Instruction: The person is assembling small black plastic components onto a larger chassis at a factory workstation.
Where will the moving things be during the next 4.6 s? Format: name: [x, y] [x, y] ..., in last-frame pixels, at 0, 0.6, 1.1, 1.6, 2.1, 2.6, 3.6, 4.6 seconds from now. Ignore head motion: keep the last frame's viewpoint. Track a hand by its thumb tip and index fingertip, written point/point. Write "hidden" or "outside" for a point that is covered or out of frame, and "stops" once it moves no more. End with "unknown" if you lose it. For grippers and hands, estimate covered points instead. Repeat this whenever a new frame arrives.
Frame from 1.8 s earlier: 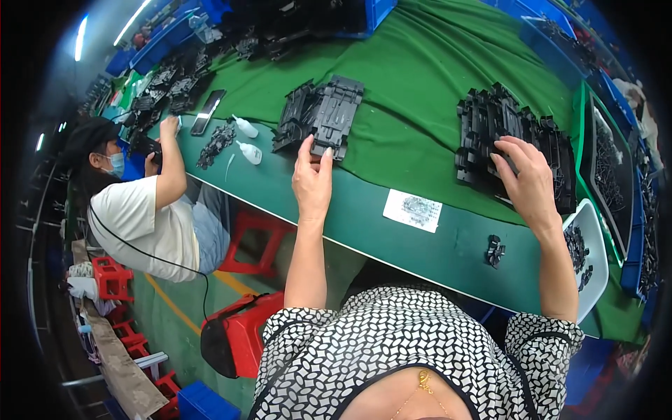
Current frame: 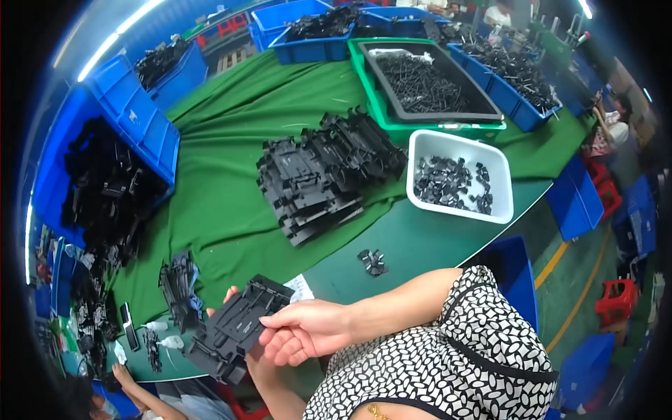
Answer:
black plastic toy car chassis: [239, 328] [245, 342] [246, 340] [253, 338] [253, 334] stops
small black plastic clip: hidden hidden hidden [380, 251] [383, 255] [381, 252] [295, 285] [289, 288]
left hand: [229, 328]/[212, 300] [238, 380]/[212, 315] [208, 367]/[218, 312] [214, 356]/[227, 309] [214, 350]/[231, 307] unknown
right hand: [267, 317]/[265, 341] [281, 356]/[296, 377] [396, 245]/[394, 239] [391, 250]/[386, 245] [394, 252]/[386, 249] [391, 249]/[385, 245] [301, 281]/[293, 277] [294, 284]/[291, 280]

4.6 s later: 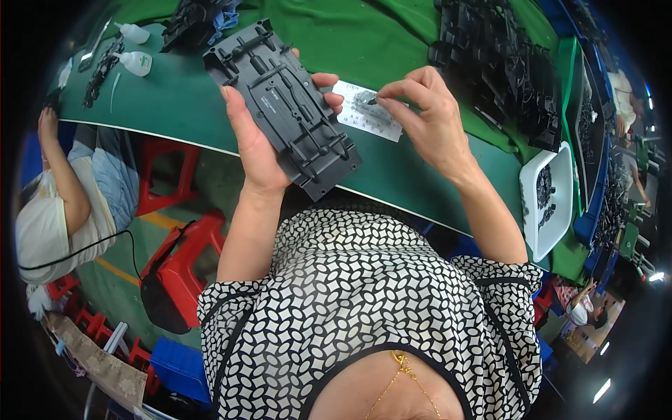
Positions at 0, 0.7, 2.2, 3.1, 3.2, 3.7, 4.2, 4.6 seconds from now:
black plastic toy car chassis: [282, 107] [283, 107] [279, 109] [270, 119] [271, 131] [282, 176] [295, 170] [273, 122]
small black plastic clip: [373, 101] [375, 103] [364, 157] [375, 158] [386, 161] [406, 171] [398, 171] hidden
left hand: [215, 92]/[298, 56] [216, 91]/[297, 57] [196, 120]/[300, 52] [178, 173]/[290, 49] [174, 222]/[273, 54] [201, 280]/[307, 94] [209, 272]/[322, 96] [160, 165]/[256, 42]
right hand: [385, 104]/[387, 97] [388, 105]/[390, 101] [391, 172]/[386, 161] [399, 169]/[398, 155] [389, 173]/[388, 169] unknown

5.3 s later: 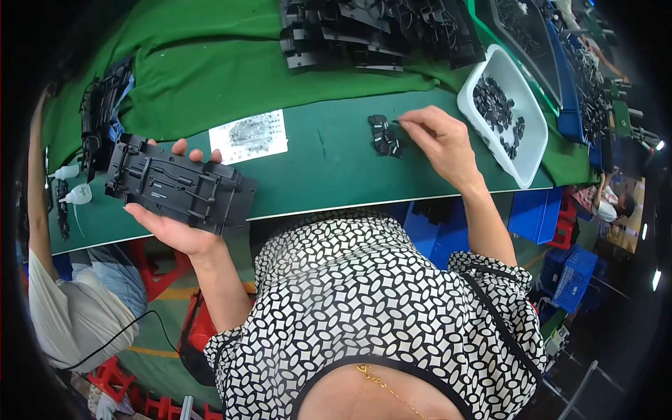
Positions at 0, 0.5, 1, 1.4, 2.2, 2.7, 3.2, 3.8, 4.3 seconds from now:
black plastic toy car chassis: [181, 186] [181, 182] [179, 181] [180, 179] [181, 178] [181, 180] [186, 180] [198, 175] [202, 173]
small black plastic clip: [394, 123] [338, 122] [274, 121] [260, 126] [262, 121] [260, 129] [256, 195] [256, 222] [249, 222]
left hand: [124, 215]/[151, 145] [129, 211]/[158, 140] [132, 207]/[162, 135] [134, 205]/[165, 135] [134, 202]/[168, 131] [134, 203]/[166, 133] [129, 196]/[184, 129] [125, 184]/[198, 127] [128, 180]/[208, 123]
right hand: [407, 127]/[404, 121] [352, 122]/[342, 114] [289, 122]/[276, 112] [287, 125]/[261, 120] [273, 122]/[271, 115] [274, 125]/[269, 122] [283, 189]/[255, 191] [281, 213]/[256, 222] [285, 218]/[257, 225]

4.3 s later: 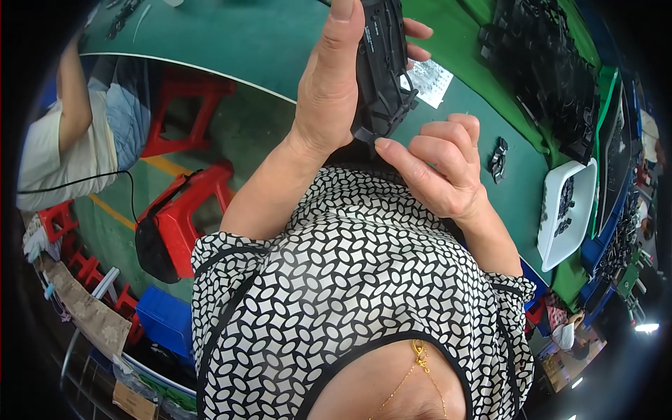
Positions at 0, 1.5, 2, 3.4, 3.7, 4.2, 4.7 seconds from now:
black plastic toy car chassis: [382, 58] [398, 37] [472, 35] [640, 150] [612, 116] stops
left hand: outside/[410, 28] [350, 19]/[416, 3] [460, 38]/[487, 61] [304, 36]/[295, 0] [312, 40]/[299, 3] outside outside
right hand: [398, 158]/[386, 144] [417, 150]/[478, 86] [412, 153]/[502, 89] [621, 134]/[608, 119] [609, 109]/[596, 105] [599, 115]/[600, 113] [607, 130]/[613, 118]

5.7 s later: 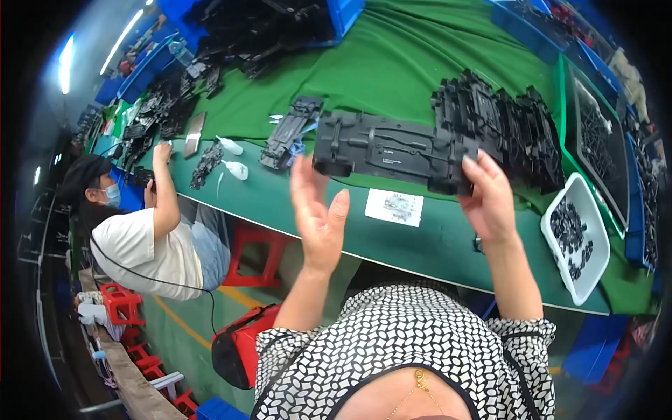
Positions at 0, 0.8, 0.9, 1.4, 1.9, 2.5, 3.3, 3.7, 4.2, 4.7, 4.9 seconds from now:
black plastic toy car chassis: [404, 152] [348, 190] [349, 190] [330, 213] [335, 220] [335, 219] [335, 219] [336, 219] [339, 214] stops
small black plastic clip: hidden hidden hidden hidden [481, 225] [465, 213] [487, 232] [487, 232] [412, 206] [400, 201] [397, 206]
left hand: [346, 197]/[309, 162] [291, 186]/[336, 147] [287, 188]/[332, 148] [283, 202]/[317, 170] [288, 209]/[326, 179] [288, 208]/[328, 179] [289, 205]/[328, 178] [289, 206]/[327, 179] [292, 207]/[336, 178] [292, 206]/[343, 181] [293, 207]/[344, 181]
right hand: [469, 162]/[458, 150] [444, 238]/[445, 236] [445, 238]/[447, 235] [498, 234]/[498, 226] [489, 229]/[489, 223] [470, 217]/[466, 207] [493, 236]/[496, 228] [493, 230]/[490, 225] [424, 209]/[421, 202] [415, 210]/[410, 202] [413, 210]/[409, 203]

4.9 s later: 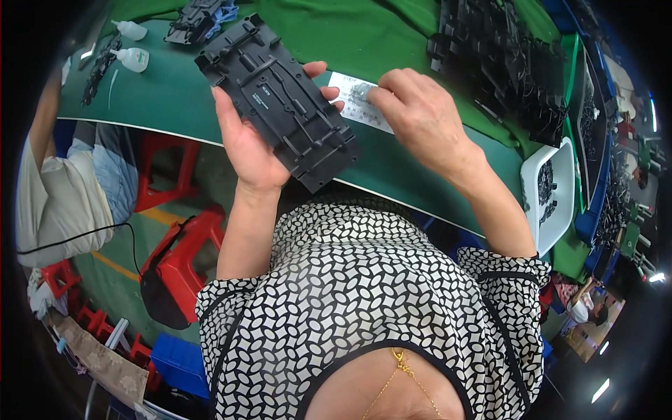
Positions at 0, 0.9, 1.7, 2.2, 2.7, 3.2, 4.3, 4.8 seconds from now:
black plastic toy car chassis: [277, 102] hidden [278, 99] [281, 103] [285, 98] [288, 92] [275, 120] [283, 159]
small black plastic clip: [365, 99] [373, 94] [382, 89] [394, 106] [384, 150] [380, 153] [394, 156] [403, 157]
right hand: [387, 108]/[383, 98] [384, 101]/[387, 95] [394, 98]/[395, 91] [408, 103]/[405, 112] [407, 162]/[400, 153] [405, 177]/[399, 160] [404, 170]/[408, 155] [389, 165]/[385, 180]

